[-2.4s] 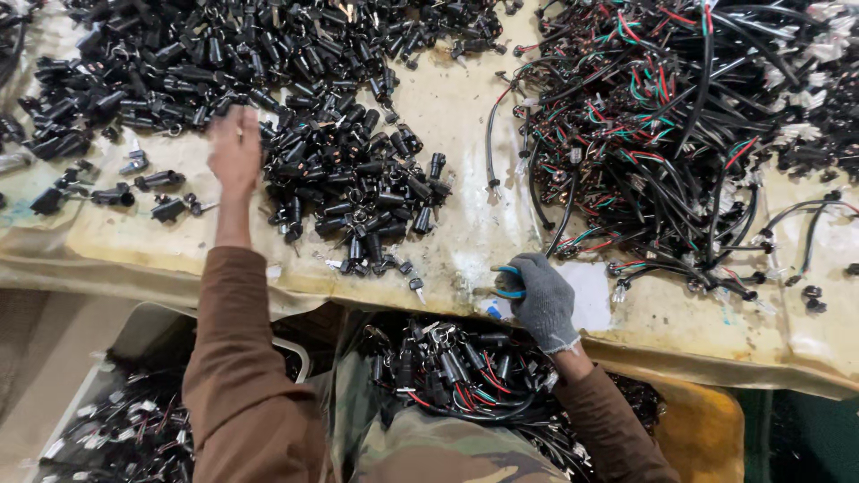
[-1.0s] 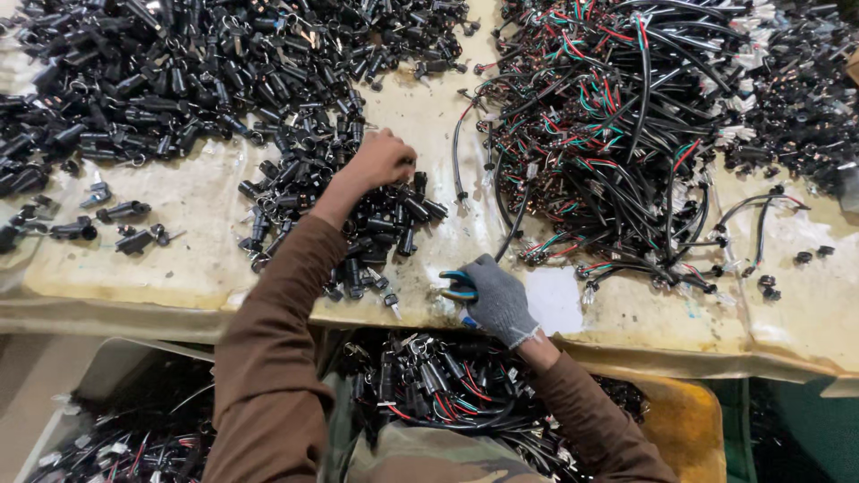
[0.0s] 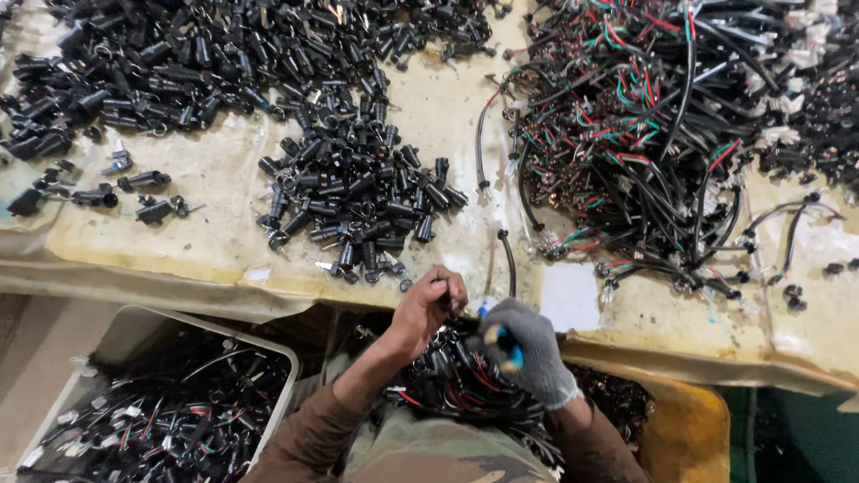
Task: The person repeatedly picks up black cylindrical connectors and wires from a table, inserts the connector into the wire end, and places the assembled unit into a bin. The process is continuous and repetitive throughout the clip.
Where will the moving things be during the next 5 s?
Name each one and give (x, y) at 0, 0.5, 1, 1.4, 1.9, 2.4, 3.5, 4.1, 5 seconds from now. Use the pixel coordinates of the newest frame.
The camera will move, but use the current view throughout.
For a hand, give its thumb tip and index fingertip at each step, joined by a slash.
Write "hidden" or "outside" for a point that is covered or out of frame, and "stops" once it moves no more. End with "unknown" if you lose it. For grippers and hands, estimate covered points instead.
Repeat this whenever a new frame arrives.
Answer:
blue-handled pliers: (502, 346) (509, 346) (585, 351) (583, 332) (605, 212) (484, 275) (499, 341) (599, 331) (572, 208)
black cylindrical connector: (444, 294) (470, 348) (490, 395) (465, 374) hidden hidden hidden hidden hidden
black wire with plug: (510, 266) (475, 258) (500, 299) (501, 322) hidden hidden hidden hidden hidden
black cylindrical connector: (455, 196) (455, 196) (455, 196) (455, 196) (455, 196) (438, 185) (465, 340) (495, 370) (424, 325)
black wire with plug: hidden hidden hidden hidden hidden (550, 252) (519, 271) (542, 296) (522, 349)
left hand: (442, 278)/(454, 287) (478, 376)/(472, 347) (506, 411)/(498, 388) (471, 392)/(477, 372) (468, 254)/(480, 228) (443, 179)/(455, 177) (476, 373)/(482, 351) (516, 399)/(517, 375) (440, 336)/(465, 321)
right hand: (476, 338)/(487, 325) (483, 349)/(487, 324) (597, 351)/(565, 379) (538, 331)/(544, 326) (572, 198)/(586, 197) (486, 295)/(487, 260) (480, 365)/(480, 339) (617, 334)/(572, 352) (564, 218)/(584, 224)

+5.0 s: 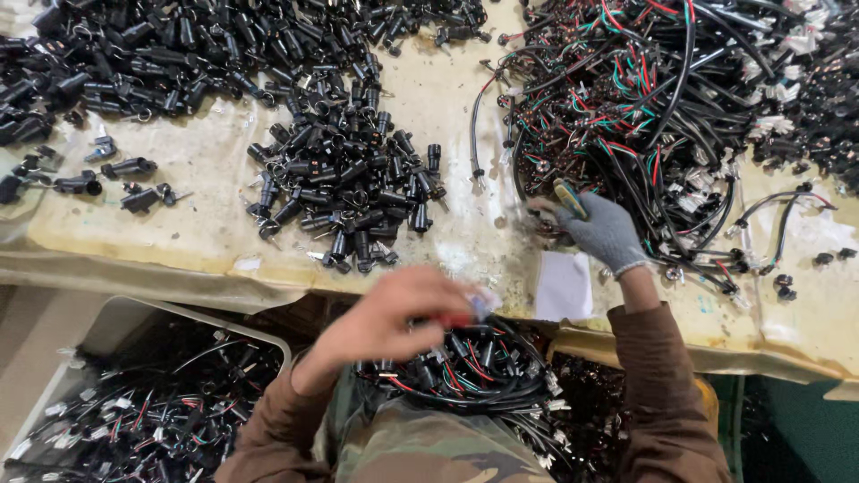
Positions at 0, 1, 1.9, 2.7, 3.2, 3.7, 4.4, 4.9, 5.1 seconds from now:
blue-handled pliers: (564, 201) (475, 268) (576, 335) (543, 241) (663, 265) (469, 265) (494, 335) (575, 336) (570, 330)
black cylindrical connector: (428, 185) (418, 207) (469, 338) (433, 357) hidden hidden hidden hidden hidden
black wire with plug: hidden (563, 247) (484, 277) (495, 381) hidden hidden hidden hidden hidden
black cylindrical connector: hidden hidden (425, 192) (425, 192) (421, 186) (442, 286) (457, 345) (490, 381) (482, 372)
black wire with plug: hidden hidden hidden hidden (628, 185) (547, 232) (459, 270) (494, 294) (490, 286)
left hand: (434, 330)/(460, 315) (438, 223)/(428, 203) (487, 350)/(489, 325) (416, 432)/(474, 413) (438, 198)/(438, 178) (436, 276)/(454, 281) (471, 368)/(470, 345) (499, 399)/(503, 373) (504, 390)/(499, 375)
right hand: (556, 212)/(576, 218) (478, 284)/(484, 267) (577, 297)/(548, 329) (544, 246)/(547, 230) (602, 245)/(605, 233) (469, 281)/(473, 257) (474, 355)/(469, 333) (612, 340)/(557, 352) (572, 327)/(544, 348)

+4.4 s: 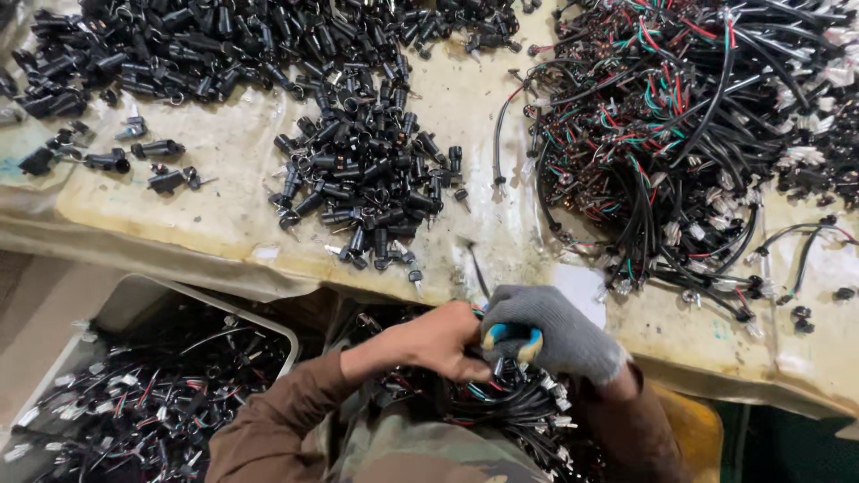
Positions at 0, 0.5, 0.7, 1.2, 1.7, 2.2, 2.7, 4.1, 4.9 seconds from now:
blue-handled pliers: (511, 341) (597, 350) (591, 343) (614, 298) (730, 220) (496, 270) (503, 268) (649, 260) (774, 218)
black cylindrical connector: (475, 349) (507, 388) (499, 378) (487, 361) hidden hidden hidden hidden hidden
black wire with plug: (479, 272) (514, 300) (510, 291) (513, 306) hidden hidden hidden hidden hidden
black cylindrical connector: (455, 160) (455, 160) (455, 160) (455, 160) (463, 178) (471, 196) (479, 295) (455, 366) hidden
black wire with plug: hidden hidden hidden hidden (657, 184) (543, 219) (539, 220) (510, 338) hidden
black cylindrical connector: hidden hidden hidden hidden hidden hidden (419, 200) (419, 200) (440, 198)
left hand: (483, 372)/(483, 349) (511, 406)/(516, 380) (516, 398)/(512, 381) (488, 382)/(489, 363) (482, 175)/(475, 162) (475, 207)/(464, 183) (472, 283)/(487, 291) (467, 385)/(481, 371) (444, 212)/(436, 193)
right hand: (489, 359)/(485, 337) (636, 357)/(576, 364) (595, 340)/(562, 359) (585, 290)/(573, 309) (703, 203)/(695, 204) (497, 279)/(496, 258) (500, 277)/(509, 261) (621, 240)/(605, 256) (775, 192)/(762, 194)

